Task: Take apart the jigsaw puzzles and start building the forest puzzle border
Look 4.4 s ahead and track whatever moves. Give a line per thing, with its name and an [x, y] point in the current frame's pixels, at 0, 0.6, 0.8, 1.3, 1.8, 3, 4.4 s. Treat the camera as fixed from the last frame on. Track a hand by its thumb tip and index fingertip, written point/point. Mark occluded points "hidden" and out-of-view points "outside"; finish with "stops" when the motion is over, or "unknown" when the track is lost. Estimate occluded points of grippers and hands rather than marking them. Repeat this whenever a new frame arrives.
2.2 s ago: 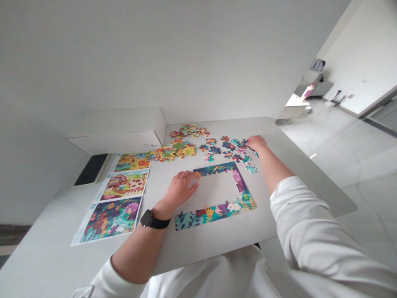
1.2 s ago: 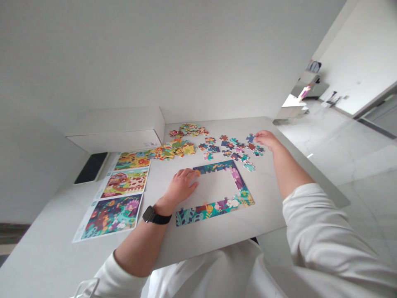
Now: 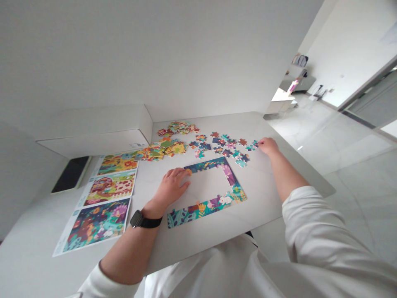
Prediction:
left hand: [187, 181]/[190, 175] [187, 181]/[190, 174] [187, 181]/[190, 174] [187, 181]/[190, 174] [187, 182]/[190, 174] [187, 181]/[192, 174] [204, 153]/[204, 150]
right hand: [258, 145]/[257, 145] [245, 160]/[242, 155] [249, 162]/[247, 157] [247, 162]/[244, 161] [231, 160]/[229, 154] [218, 152]/[218, 151] [211, 151]/[208, 149]

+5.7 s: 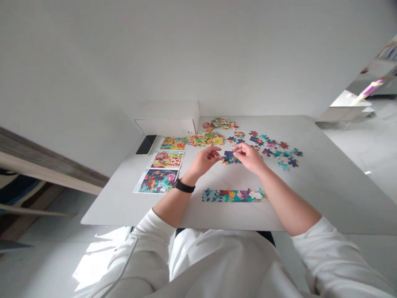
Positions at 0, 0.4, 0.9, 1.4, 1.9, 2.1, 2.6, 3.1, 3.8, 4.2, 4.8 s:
dark blue edge puzzle piece: [229, 156] [228, 161] [217, 158] stops
left hand: [221, 157]/[220, 151] [222, 169]/[223, 160] [213, 163]/[216, 159] [212, 164]/[217, 161] [212, 164]/[217, 162] [212, 164]/[219, 163] [213, 168]/[221, 164] [216, 168]/[220, 162] [224, 195]/[226, 192] [226, 196]/[228, 191] [217, 159]/[216, 168]
right hand: [233, 153]/[233, 151] [232, 159]/[233, 158] [233, 160]/[231, 159] [232, 162]/[230, 162] [232, 162]/[229, 163] [232, 162]/[229, 163] [232, 167]/[230, 164] [234, 166]/[231, 162] [256, 163]/[256, 158] [256, 163]/[257, 157] [261, 146]/[261, 144]

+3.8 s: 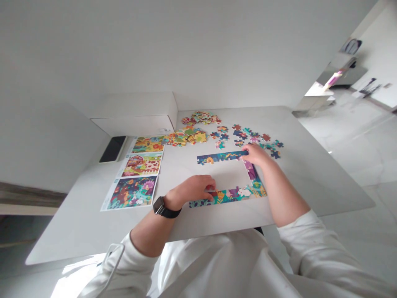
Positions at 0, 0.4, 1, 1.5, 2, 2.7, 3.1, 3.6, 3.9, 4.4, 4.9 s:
dark blue corner puzzle piece: [238, 133] [238, 133] [238, 133] [238, 133] [240, 132] [208, 159] [205, 160] [204, 160] [191, 152] [192, 160] [193, 160]
left hand: [212, 197]/[213, 192] [213, 198]/[215, 192] [200, 160]/[200, 169] [185, 153]/[190, 160] [186, 153]/[191, 159] [209, 164]/[204, 162] [206, 163]/[202, 162] [205, 168]/[204, 159] [191, 158]/[190, 149] [192, 164]/[196, 160] [191, 164]/[196, 159]
right hand: [241, 158]/[241, 152] [242, 158]/[242, 152] [245, 140]/[244, 138] [240, 136]/[240, 135] [240, 131]/[240, 130] [212, 161]/[216, 160] [210, 164]/[213, 161] [210, 164]/[213, 161] [213, 160]/[214, 157] [214, 163]/[213, 156] [214, 164]/[212, 157]

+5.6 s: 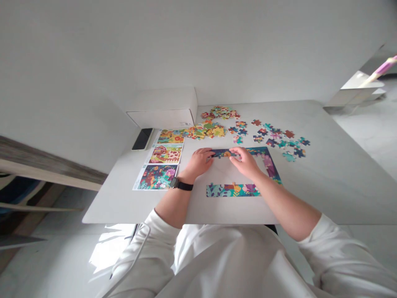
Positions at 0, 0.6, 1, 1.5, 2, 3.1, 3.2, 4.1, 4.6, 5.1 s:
purple edge puzzle piece: [271, 142] [271, 142] [271, 142] [271, 142] [271, 142] [273, 140] [272, 139] [231, 162] stops
left hand: [212, 159]/[216, 154] [214, 160]/[216, 154] [215, 161]/[217, 154] [216, 157]/[218, 150] [198, 145]/[201, 137] [204, 144]/[206, 141] [205, 144]/[207, 141] [232, 164]/[228, 165] [225, 158]/[227, 160] [229, 166]/[229, 163]
right hand: [231, 157]/[229, 151] [248, 154]/[246, 148] [253, 159]/[251, 153] [242, 162]/[237, 159] [246, 157]/[240, 156] [273, 142]/[276, 142] [274, 139]/[277, 140] [235, 159]/[236, 157] [235, 161]/[236, 160] [235, 161]/[236, 160]

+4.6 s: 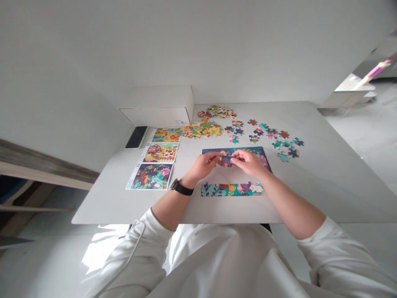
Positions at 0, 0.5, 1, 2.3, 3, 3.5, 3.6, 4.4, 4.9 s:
purple edge puzzle piece: [226, 161] [227, 161] [205, 149] [206, 160] stops
left hand: [221, 157]/[223, 159] [224, 166]/[225, 163] [205, 154]/[206, 150] [206, 162]/[208, 158] [205, 158]/[206, 153] [203, 151]/[205, 149] [201, 150]/[203, 149] [205, 152]/[208, 144] [205, 153]/[208, 143]
right hand: [230, 160]/[232, 160] [231, 160]/[232, 160] [233, 158]/[232, 154] [234, 159]/[231, 158] [234, 158]/[231, 157] [236, 157]/[236, 160] [236, 156]/[240, 162] [236, 158]/[232, 158] [264, 138]/[261, 138]

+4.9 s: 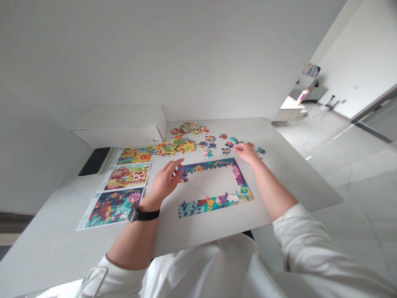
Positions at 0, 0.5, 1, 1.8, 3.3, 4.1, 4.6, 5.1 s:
red and navy edge puzzle piece: [230, 144] [226, 144] [223, 144] [197, 175] [182, 185] stops
left hand: [180, 170]/[183, 161] [164, 168]/[169, 156] [172, 166]/[175, 157] [197, 177]/[192, 178] [182, 192]/[185, 182] [182, 193]/[184, 185] [182, 192]/[184, 183] [183, 192]/[185, 182]

